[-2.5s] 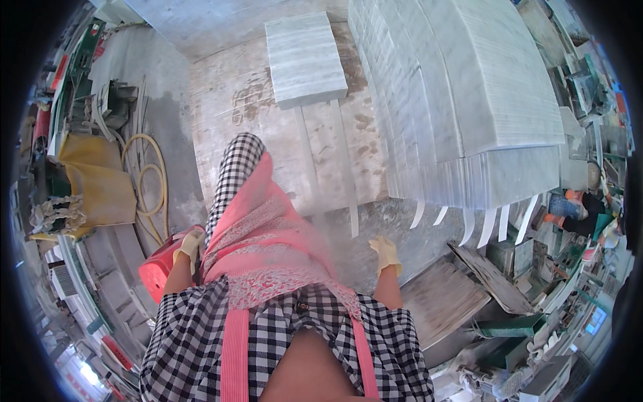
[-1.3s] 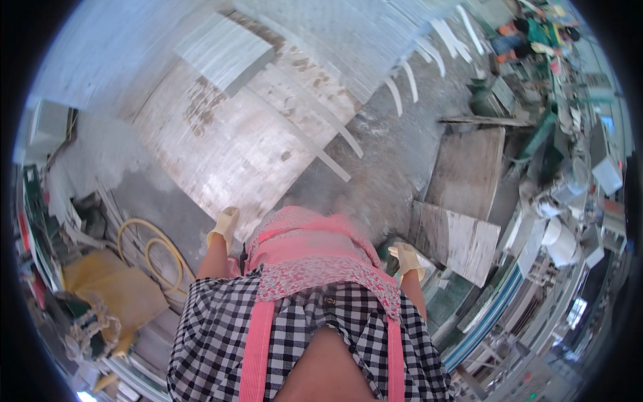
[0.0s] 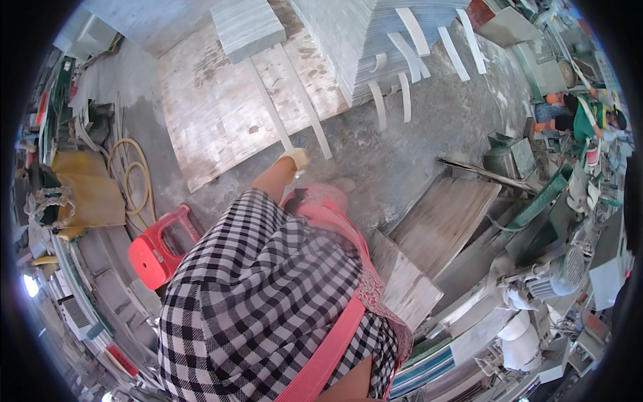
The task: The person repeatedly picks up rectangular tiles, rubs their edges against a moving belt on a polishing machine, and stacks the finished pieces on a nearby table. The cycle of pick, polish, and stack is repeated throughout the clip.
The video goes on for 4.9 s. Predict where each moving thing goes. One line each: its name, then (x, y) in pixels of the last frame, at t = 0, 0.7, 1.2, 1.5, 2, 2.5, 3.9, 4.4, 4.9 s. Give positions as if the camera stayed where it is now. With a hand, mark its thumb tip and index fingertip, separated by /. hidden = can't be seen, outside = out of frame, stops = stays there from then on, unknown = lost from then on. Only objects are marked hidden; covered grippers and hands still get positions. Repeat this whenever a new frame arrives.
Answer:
bunch of grey rectangular tiles: hidden hidden hidden hidden (508, 319) (501, 318) (503, 339) stops
left hand: (306, 162)/(302, 161) (359, 186)/(355, 185) (426, 231)/(424, 229) (479, 271)/(479, 270) (496, 325)/(504, 318) (491, 328)/(506, 321) (503, 313)/(518, 305) (523, 316)/(521, 312) (512, 320)/(516, 315)
right hand: (379, 292)/(378, 289) (348, 334)/(344, 331) (353, 343)/(351, 335) (348, 346)/(342, 340) (350, 364)/(345, 359) (370, 374)/(363, 375) (488, 342)/(491, 342) (489, 342)/(492, 343) (495, 341)/(495, 343)

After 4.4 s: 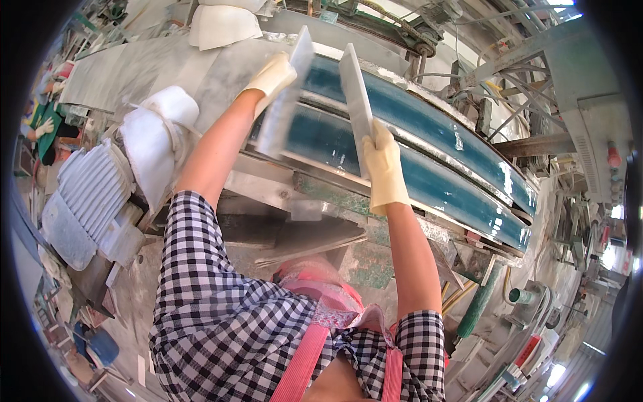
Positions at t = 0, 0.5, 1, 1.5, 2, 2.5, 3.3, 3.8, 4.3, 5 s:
bunch of grey rectangular tiles: (357, 106) (352, 100) (351, 92) (356, 91) (358, 94) (359, 95) (362, 98) (364, 100) stops
grey rectangular tile: hidden (260, 85) (259, 80) (336, 101) hidden hidden hidden hidden hidden hidden
grey rectangular tile: hidden hidden hidden (230, 78) (235, 77) (238, 81) (238, 83) (284, 84) (347, 113) hidden
left hand: (292, 71)/(292, 72) (315, 83)/(308, 72) (274, 85)/(264, 67) (340, 88)/(341, 91) (247, 76)/(237, 61) (253, 73)/(239, 67) (254, 75)/(243, 69) (289, 61)/(287, 61) (350, 96)/(346, 96) (337, 107)/(341, 102)
right hand: (364, 137)/(372, 118) (358, 126)/(372, 111) (361, 128)/(373, 110) (356, 118)/(377, 103) (368, 123)/(383, 102) (371, 130)/(386, 107) (373, 132)/(390, 110) (373, 129)/(390, 111) (354, 136)/(389, 112) (370, 143)/(389, 120)

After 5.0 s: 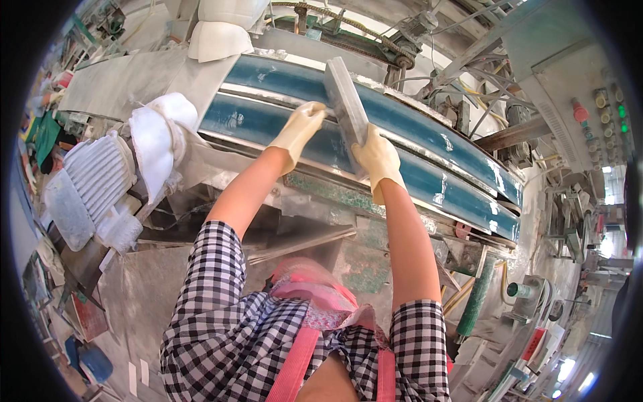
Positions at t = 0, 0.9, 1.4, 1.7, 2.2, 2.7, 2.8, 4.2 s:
bunch of grey rectangular tiles: (347, 111) (374, 160) (383, 170) (378, 172) (403, 279) outside outside outside
left hand: (323, 113)/(327, 109) (322, 146)/(326, 115) (312, 155)/(316, 139) (303, 157)/(301, 135) (333, 216)/(347, 197) (338, 383)/(342, 378) (332, 392)/(335, 388) (300, 393)/(304, 392)
right hand: (355, 146)/(372, 124) (411, 190)/(426, 177) (398, 202)/(421, 178) (390, 199)/(408, 188) (402, 294)/(409, 275) outside outside (259, 389)/(251, 382)

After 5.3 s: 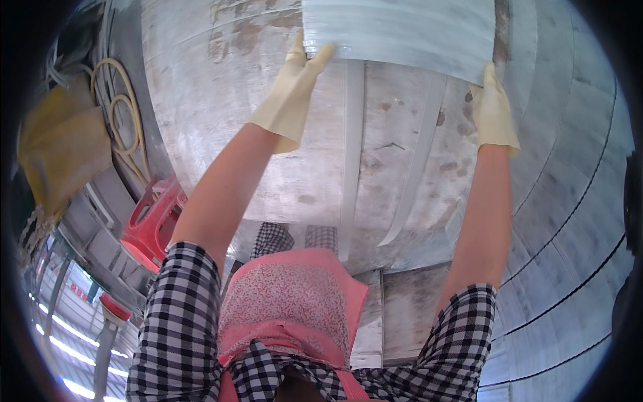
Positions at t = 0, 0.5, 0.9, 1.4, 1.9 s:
bunch of grey rectangular tiles: (398, 42) (385, 44) (380, 30) (380, 30) hidden
left hand: (331, 44)/(311, 30) (319, 50)/(297, 35) (239, 230)/(240, 227) (210, 272)/(216, 273) (229, 320)/(233, 319)
right hand: (492, 64)/(481, 67) (477, 67)/(474, 71) (391, 260)/(399, 251) (335, 277)/(337, 271) (246, 283)/(265, 284)

